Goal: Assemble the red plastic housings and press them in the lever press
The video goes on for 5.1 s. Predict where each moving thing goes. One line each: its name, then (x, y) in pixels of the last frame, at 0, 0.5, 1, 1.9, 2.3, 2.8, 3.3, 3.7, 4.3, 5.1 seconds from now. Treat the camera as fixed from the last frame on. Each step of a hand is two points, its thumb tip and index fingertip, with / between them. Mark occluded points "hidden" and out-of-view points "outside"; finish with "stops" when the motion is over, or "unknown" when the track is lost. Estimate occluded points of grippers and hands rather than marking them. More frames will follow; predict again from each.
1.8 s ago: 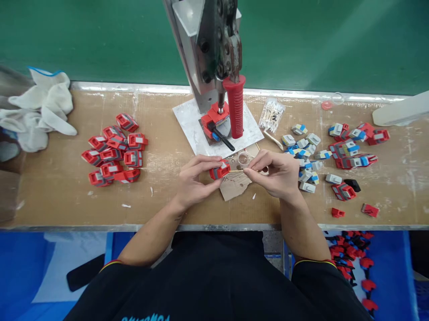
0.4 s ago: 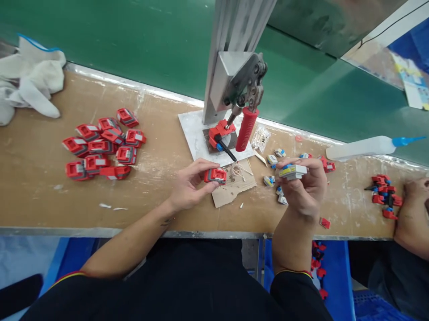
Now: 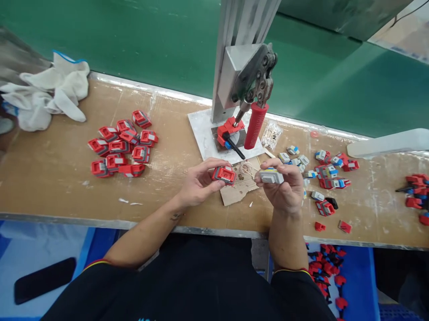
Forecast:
red plastic housing: (224, 175) (227, 170) (225, 185) (225, 170) (245, 193) (238, 188) (284, 189) hidden (253, 81) (189, 131)
grey, blue and yellow insert: (271, 177) (251, 177) (239, 185) (230, 182) (248, 206) (237, 204) (271, 210) hidden (234, 110) (180, 150)
red assembly with black rod: (230, 133) (230, 133) (230, 133) (230, 133) (230, 133) (230, 133) (247, 134) (263, 135) (345, 144) (419, 185)
red-handled press lever: (255, 126) (255, 126) (255, 126) (255, 126) (255, 126) (255, 126) (292, 139) hidden hidden hidden
left hand: (227, 183)/(230, 166) (230, 182)/(230, 167) (226, 185)/(237, 169) (235, 196)/(230, 167) (248, 216)/(247, 187) (240, 213)/(243, 184) (274, 229)/(282, 181) unknown
right hand: (277, 187)/(276, 172) (244, 189)/(257, 171) (240, 192)/(244, 182) (238, 190)/(237, 185) (270, 188)/(242, 190) (273, 151)/(271, 141) (228, 133)/(225, 121) (257, 137)/(259, 123) (322, 147)/(319, 139) (388, 186)/(403, 194)

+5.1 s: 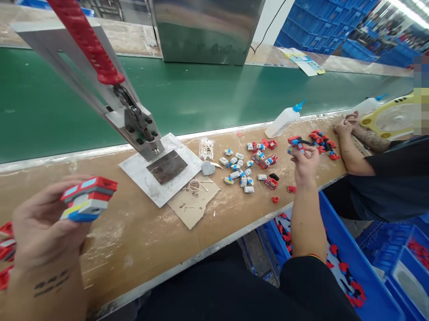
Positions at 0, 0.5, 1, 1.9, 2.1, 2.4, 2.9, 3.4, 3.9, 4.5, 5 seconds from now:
red plastic housing: (90, 190) (106, 192) (118, 194) (88, 190) (90, 189) (129, 169) (158, 155) (159, 160) stops
grey, blue and yellow insert: (84, 210) (102, 211) (116, 211) (116, 193) (119, 192) (146, 174) hidden hidden hidden hidden hidden
red assembly with black rod: (298, 143) (304, 152) (287, 151) (287, 151) (287, 151) hidden hidden hidden hidden hidden hidden
red-handled press lever: (86, 37) (86, 37) (86, 37) (86, 37) (86, 37) (86, 37) outside (159, 151) (164, 154) stops
grey heart-shaped pad: (208, 168) (208, 168) (208, 168) (169, 166) (167, 165) (165, 169) stops
right hand: (291, 149)/(301, 150) (300, 159)/(314, 156) (254, 163)/(255, 159) (178, 172)/(167, 159) (173, 172)/(160, 159) (177, 149)/(175, 124) outside (171, 163)/(169, 149) (157, 158)/(158, 146) (160, 155)/(162, 146) (212, 161)/(211, 163)

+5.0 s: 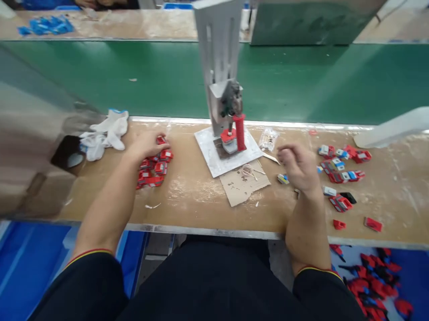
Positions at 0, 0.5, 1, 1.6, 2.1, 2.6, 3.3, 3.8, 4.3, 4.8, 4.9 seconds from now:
red plastic housing: (161, 140) (214, 156) (219, 160) (228, 174) (228, 174) (226, 171) stops
thin glue swab: hidden (248, 173) (250, 169) (240, 175) (238, 174) (255, 169) (243, 177) (238, 179) (241, 177) (248, 174) (255, 169)
left hand: (171, 144)/(163, 137) (216, 160)/(212, 148) (223, 168)/(220, 158) (237, 185)/(229, 170) (237, 184)/(230, 171) (234, 182)/(228, 169) (235, 182)/(229, 170) (235, 182)/(230, 170) (234, 181)/(230, 169) (233, 179)/(227, 169) (233, 177)/(225, 167)
right hand: (282, 149)/(277, 152) (249, 172)/(248, 178) (247, 167)/(250, 172) (245, 169)/(253, 173) (243, 170)/(250, 175) (255, 164)/(262, 170) (248, 170)/(258, 176) (239, 174)/(248, 179) (246, 173)/(253, 177) (255, 170)/(259, 169) (288, 161)/(290, 158)

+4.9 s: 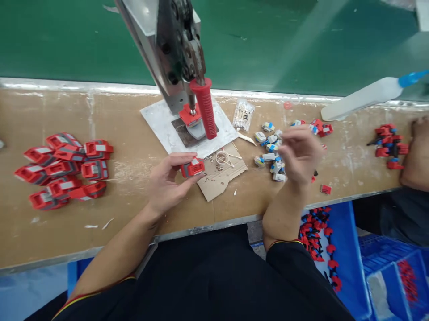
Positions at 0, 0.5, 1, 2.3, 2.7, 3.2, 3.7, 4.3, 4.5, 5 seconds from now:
red plastic housing: (193, 168) (191, 168) (189, 169) (189, 176) (191, 185) (191, 172) (192, 176) (180, 142) stops
grey, blue and yellow insert: (269, 157) (269, 157) (267, 150) (200, 174) (203, 182) (193, 187) (194, 192) (180, 155) stops
red-handled press lever: (205, 109) (205, 109) (205, 109) (205, 109) (205, 109) (205, 109) (205, 109) (224, 125) hidden hidden
left hand: (205, 174)/(193, 162) (203, 175)/(193, 160) (204, 174)/(195, 160) (205, 180)/(195, 170) (204, 185)/(197, 178) (208, 200)/(193, 161) (205, 196)/(192, 166) (180, 157)/(190, 141) stops
right hand: (269, 149)/(270, 142) (274, 147)/(271, 148) (261, 153)/(265, 148) (199, 182)/(201, 171) (199, 188)/(203, 180) (201, 185)/(195, 154) (196, 200)/(191, 167) (268, 152)/(238, 135) unknown

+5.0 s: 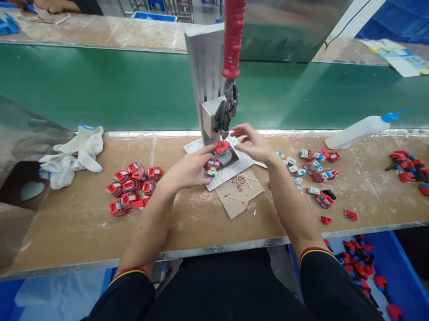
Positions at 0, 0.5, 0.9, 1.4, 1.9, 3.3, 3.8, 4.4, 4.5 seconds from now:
red plastic housing: (222, 147) (239, 141) (277, 118) (299, 131) stops
grey, blue and yellow insert: hidden (242, 148) (284, 121) (305, 128) stops
red plastic housing: (212, 165) (209, 161) (210, 147) (213, 146) (220, 145) stops
grey, blue and yellow insert: (211, 173) (210, 169) (214, 155) (216, 154) hidden hidden hidden hidden hidden
red plastic housing: (139, 174) (139, 174) (139, 174) (139, 174) (139, 174) (139, 174) (139, 177) (196, 168) (199, 168)
red-handled press lever: (233, 34) (233, 34) (233, 34) (233, 34) (233, 9) (236, 142) (235, 145) stops
left hand: (208, 177)/(218, 165) (208, 173)/(212, 158) (218, 162)/(211, 144) (220, 156)/(211, 143) (222, 153)/(218, 141) (220, 158)/(218, 141) (151, 183)/(143, 171) (189, 162)/(193, 163) (194, 162)/(198, 164)
right hand: (234, 144)/(232, 134) (244, 149)/(244, 141) (284, 120)/(281, 116) (275, 116)/(278, 102) outside (230, 145)/(224, 142) (249, 192)/(248, 181) (243, 180)/(244, 184) (244, 181)/(245, 184)

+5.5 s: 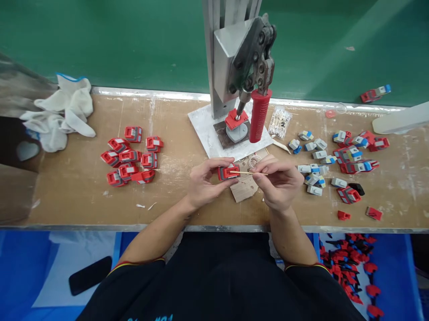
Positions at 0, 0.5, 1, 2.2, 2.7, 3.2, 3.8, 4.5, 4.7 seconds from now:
grey, blue and yellow insert: (304, 169) (304, 169) (304, 169) (304, 169) (304, 169) (304, 169) (294, 172) (277, 175) (264, 175)
thin glue swab: (244, 173) (240, 172) (246, 170) (239, 175) (244, 173) (259, 164) (265, 161) hidden hidden
left hand: (239, 182)/(230, 166) (239, 183)/(231, 167) (238, 181)/(231, 165) (237, 178)/(231, 165) (236, 177)/(230, 165) (235, 176)/(230, 164) (233, 173)/(226, 161) (235, 179)/(234, 161) (237, 184)/(236, 168)
right hand: (254, 172)/(261, 176) (247, 171)/(255, 178) (255, 170)/(263, 175) (248, 174)/(254, 179) (252, 170)/(258, 175) (255, 164)/(256, 165) (290, 174)/(285, 169) (281, 181)/(278, 166) (259, 185)/(270, 169)

